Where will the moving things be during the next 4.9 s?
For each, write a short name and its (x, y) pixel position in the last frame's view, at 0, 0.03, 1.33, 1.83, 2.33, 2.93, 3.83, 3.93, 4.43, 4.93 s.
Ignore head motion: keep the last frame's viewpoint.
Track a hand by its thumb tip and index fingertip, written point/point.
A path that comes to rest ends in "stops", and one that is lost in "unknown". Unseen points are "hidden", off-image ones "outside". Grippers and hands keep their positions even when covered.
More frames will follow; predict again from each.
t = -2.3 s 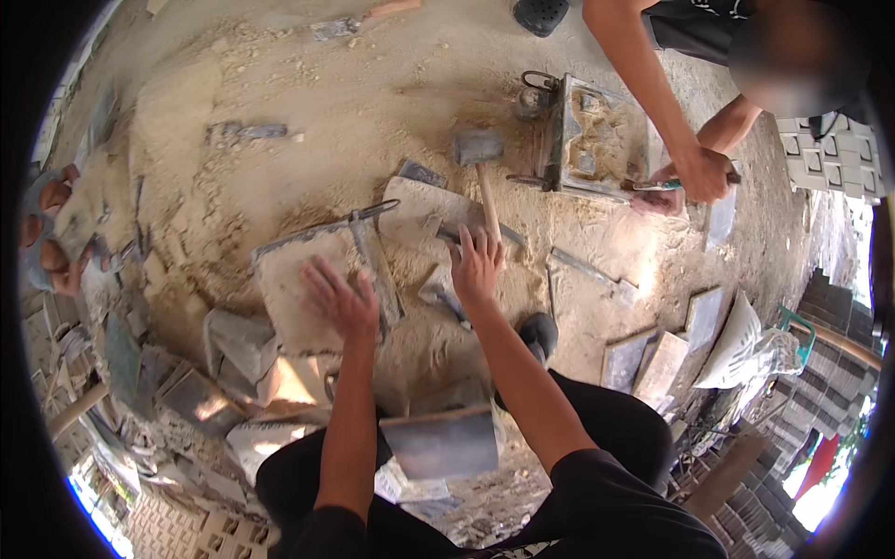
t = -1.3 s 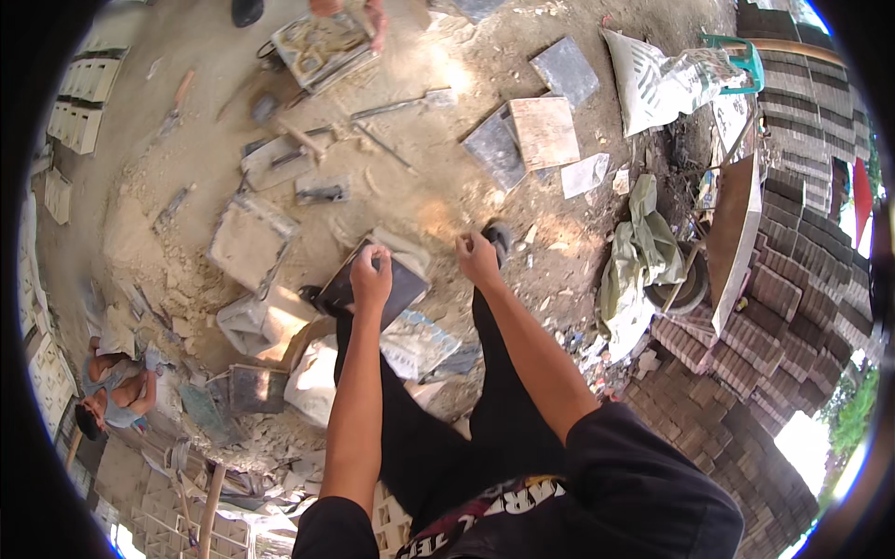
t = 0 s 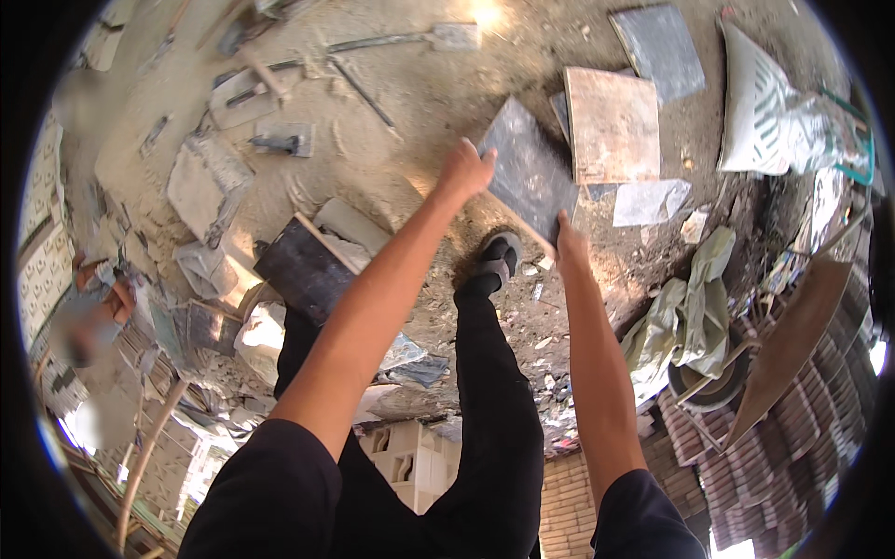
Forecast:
dark square board: (527, 173) (521, 179) (238, 249) (223, 224) (174, 196) (245, 259) (191, 199) (178, 194) (240, 262) (246, 260)
left hand: (494, 150)/(465, 149) (491, 157)/(464, 160) (236, 278)/(247, 284) (218, 255)/(228, 259) (167, 223)/(182, 232) (241, 286)/(252, 292) (185, 228)/(198, 232) (172, 218)/(186, 225) (237, 291)/(249, 298) (242, 292)/(253, 296)
right hand: (558, 208)/(552, 230) (555, 215)/(549, 239) (249, 232)/(277, 229) (236, 204)/(263, 203) (182, 165)/(210, 164) (262, 236)/(288, 244) (202, 168)/(228, 177) (186, 159)/(212, 168) (258, 240)/(286, 246) (265, 240)/(295, 242)

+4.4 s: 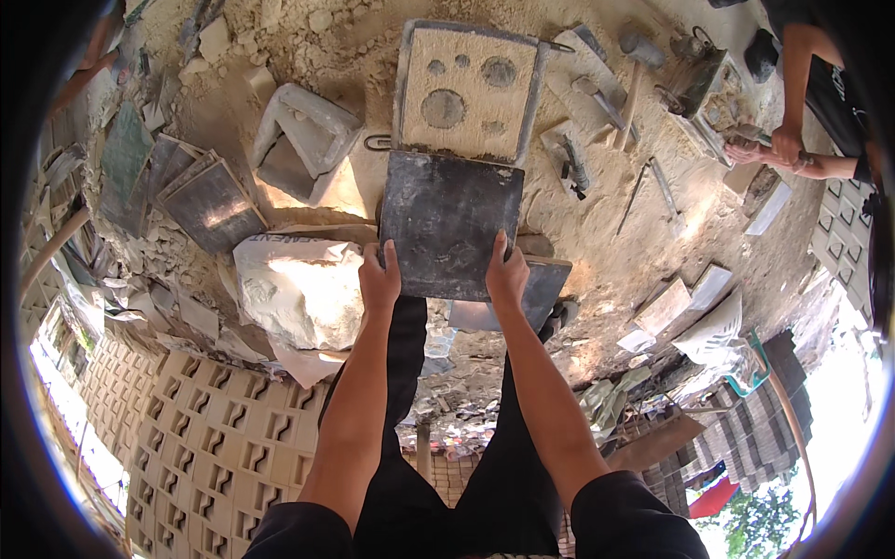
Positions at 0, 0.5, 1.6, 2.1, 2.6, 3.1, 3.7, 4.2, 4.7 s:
dark square board: (450, 225) (450, 224) (561, 246) (612, 268) (619, 264) (619, 264) (619, 264) hidden hidden
left hand: (390, 238)/(384, 249) (388, 239)/(382, 245) (503, 239)/(489, 234) (580, 274)/(582, 253) (541, 251)/(536, 228) (394, 201)/(375, 168) (360, 186)/(342, 155) (390, 135)/(359, 113) (425, 24)/(397, 26)
right hand: (501, 231)/(504, 251) (497, 232)/(504, 249) (597, 259)/(584, 276) (638, 288)/(622, 300) (583, 273)/(597, 258) (515, 238)/(526, 222) (497, 174)/(510, 167) (459, 75)/(473, 78) outside

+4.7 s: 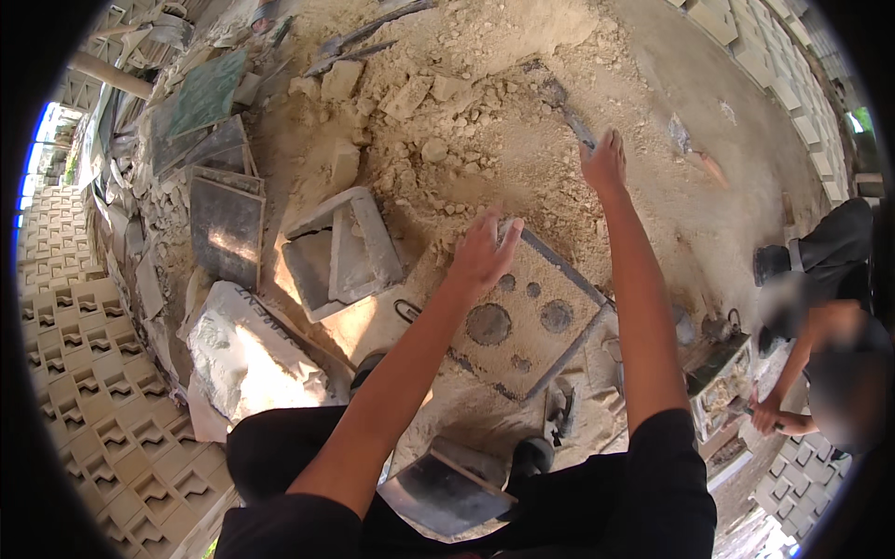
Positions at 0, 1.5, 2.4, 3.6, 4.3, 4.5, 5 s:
rectangular-bladed metal trowel: (564, 108) (575, 313) (586, 297) (451, 341) (502, 325) (578, 375) (604, 366)
left hand: (516, 226)/(488, 207) (439, 261)/(435, 275) (444, 271)/(438, 278) (369, 289)/(422, 264) (401, 279)/(436, 280) stops
right hand: (579, 144)/(603, 130) (613, 349)/(608, 319) (612, 327)/(600, 297) (512, 375)/(496, 344) (549, 354)/(537, 325) (612, 387)/(598, 362) (632, 385)/(621, 360)

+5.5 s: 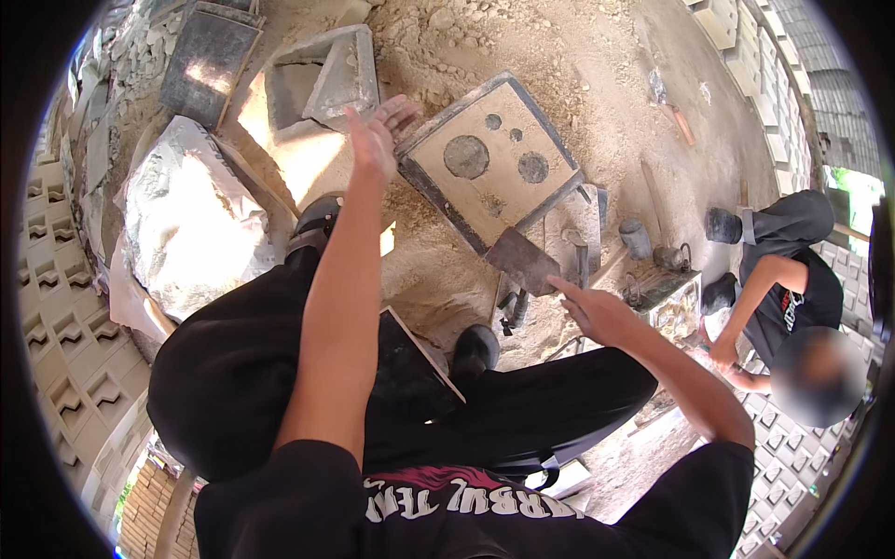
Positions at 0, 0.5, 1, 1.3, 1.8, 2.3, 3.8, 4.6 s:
rectangular-bladed metal trowel: (527, 264) (547, 264) (596, 226) (594, 150) (523, 75) (495, 39) (470, 182) (465, 169)
left hand: (346, 108)/(405, 99) (392, 97)/(425, 113) (390, 103)/(408, 128) (396, 108)/(410, 134) (395, 109)/(408, 137) (401, 110)/(412, 140) (382, 119)/(410, 121) (358, 116)/(403, 100)
right hand: (558, 294)/(542, 263) (577, 297)/(565, 268) (626, 262)/(625, 242) (610, 176)/(621, 179) (529, 89)/(538, 85) (526, 67)/(535, 66) (511, 232)/(521, 223) (496, 226)/(510, 215)

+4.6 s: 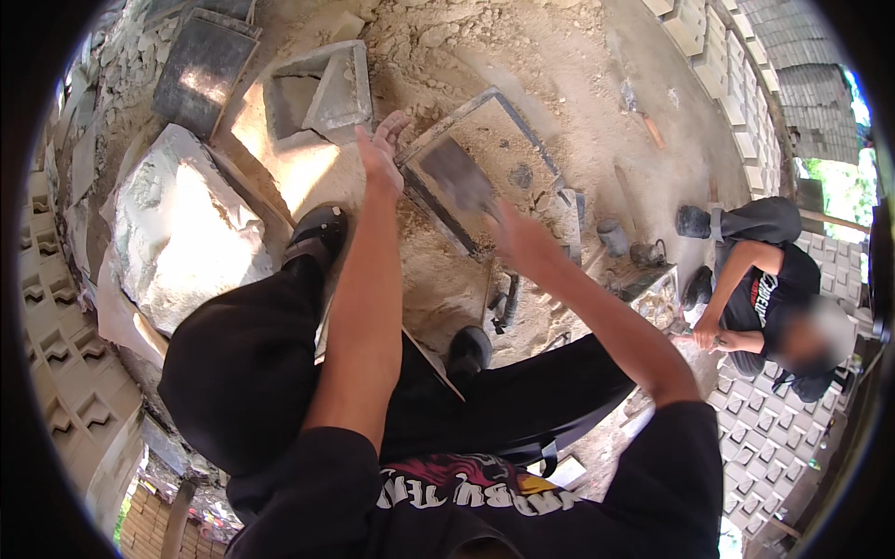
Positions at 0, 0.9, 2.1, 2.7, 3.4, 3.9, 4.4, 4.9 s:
rectangular-bladed metal trowel: (460, 177) (533, 187) (522, 153) (524, 124) (537, 78) (546, 144) (506, 140) (500, 133)
left hand: (357, 127)/(398, 112) (394, 122)/(403, 145) (397, 121)/(398, 147) (392, 128)/(396, 151) (396, 128)/(385, 149) (407, 118)/(399, 147) (404, 125)/(397, 149) (400, 125)/(394, 149)
right hand: (490, 230)/(501, 220) (551, 229)/(558, 218) (555, 200)/(558, 191) (542, 143)/(547, 141) (560, 114)/(563, 114) (577, 177)/(583, 171) (530, 184)/(538, 179) (532, 175)/(540, 179)

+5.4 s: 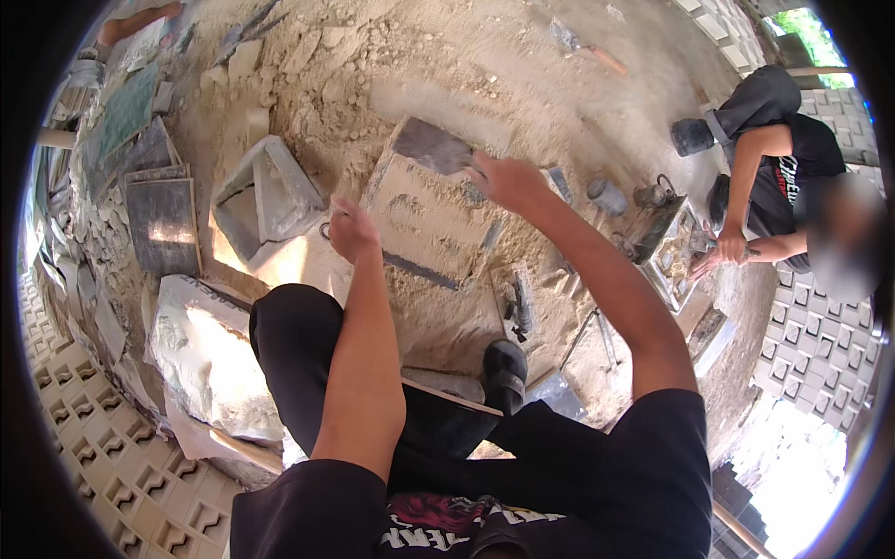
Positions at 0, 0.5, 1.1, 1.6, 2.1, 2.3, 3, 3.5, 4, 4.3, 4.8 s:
rectangular-bladed metal trowel: (435, 148) (437, 148) (454, 162) (559, 175) (411, 173) (562, 245) (558, 159) (572, 223) (543, 266) (523, 263) (521, 255)
left hand: (336, 194)/(347, 212) (336, 193)/(349, 213) (337, 194)/(350, 214) (344, 189)/(353, 206) (336, 193)/(350, 211) (343, 193)/(357, 213) (343, 195)/(351, 215) (332, 193)/(341, 216) (335, 182)/(333, 205) stops
right hand: (483, 180)/(490, 169) (491, 178)/(503, 169) (499, 197)/(510, 186) (585, 205)/(595, 195) (462, 198)/(460, 195) (582, 264)/(579, 255) (575, 171)/(583, 168) (593, 247)/(601, 251) (565, 288)/(568, 285) (542, 283)/(549, 283) (528, 269)/(532, 274)

